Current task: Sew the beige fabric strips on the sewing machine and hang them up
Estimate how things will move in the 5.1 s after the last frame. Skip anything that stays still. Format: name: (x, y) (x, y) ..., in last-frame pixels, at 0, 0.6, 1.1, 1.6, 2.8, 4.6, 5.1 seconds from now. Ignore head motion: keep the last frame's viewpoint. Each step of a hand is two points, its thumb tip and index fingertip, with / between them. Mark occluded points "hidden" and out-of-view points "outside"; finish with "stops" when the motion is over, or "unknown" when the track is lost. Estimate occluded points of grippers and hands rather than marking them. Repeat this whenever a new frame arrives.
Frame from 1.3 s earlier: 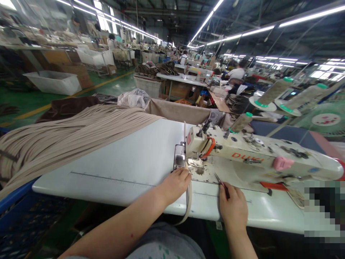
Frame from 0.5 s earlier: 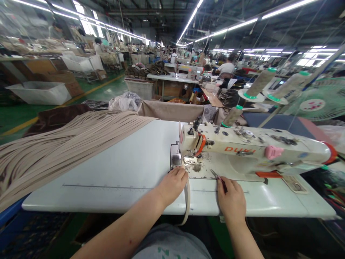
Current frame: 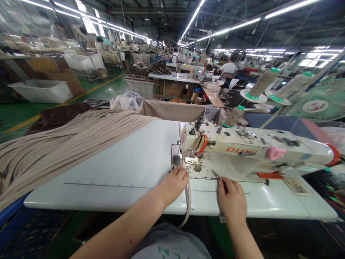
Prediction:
thread snips: (221, 181) (221, 181) (220, 180) (220, 180) (221, 181) hidden outside
beige fabric strip: (189, 191) (189, 184) (186, 174) (180, 141) (181, 134) hidden hidden
left hand: (183, 177)/(187, 175) (184, 177)/(187, 175) (185, 178)/(187, 175) (187, 178)/(187, 176) (182, 171)/(185, 168) unknown
right hand: (220, 180)/(220, 177) (220, 180)/(220, 178) (219, 180)/(220, 177) (219, 180)/(221, 177) (221, 180)/(220, 178) outside outside

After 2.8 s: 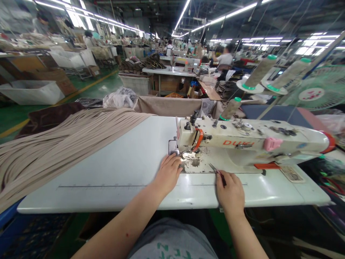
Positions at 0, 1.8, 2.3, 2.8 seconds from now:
thread snips: (219, 174) hidden (273, 257) outside
right hand: (219, 173)/(218, 171) outside (287, 244)/(281, 251) outside/(312, 253)

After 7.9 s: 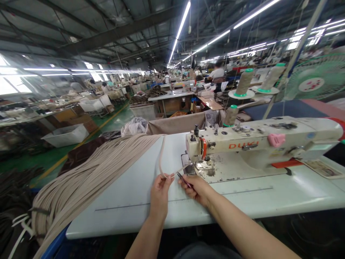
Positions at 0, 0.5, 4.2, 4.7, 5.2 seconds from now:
thread snips: (184, 181) (192, 185) hidden hidden hidden
left hand: (170, 176)/(170, 177) (162, 178)/(163, 181) (199, 184)/(199, 176) (199, 185)/(199, 176) (195, 186)/(199, 176)
right hand: (181, 174)/(180, 183) (185, 187)/(193, 192) unknown

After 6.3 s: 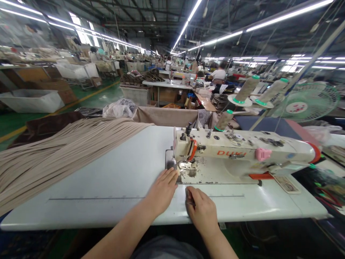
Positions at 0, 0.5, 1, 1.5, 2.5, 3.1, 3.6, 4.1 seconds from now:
thread snips: (190, 198) (190, 198) (190, 198) (190, 198) (190, 198) (189, 198) (191, 198) (210, 207)
beige fabric strip: (178, 171) (175, 146) (174, 145) (167, 138) (158, 144) (161, 149) (159, 159) (157, 169)
left hand: (176, 183)/(179, 173) (175, 177)/(178, 168) (173, 165)/(177, 163) (176, 157)/(179, 155) (171, 170)/(174, 171) (177, 177)/(178, 176) (176, 194)/(179, 176) (180, 192)/(185, 183)
right hand: (193, 196)/(187, 189) (192, 196)/(187, 189) (191, 196)/(187, 190) (192, 196)/(187, 191) (192, 198)/(187, 191) (192, 200)/(188, 194) (193, 202)/(189, 193) (208, 202)/(200, 201)

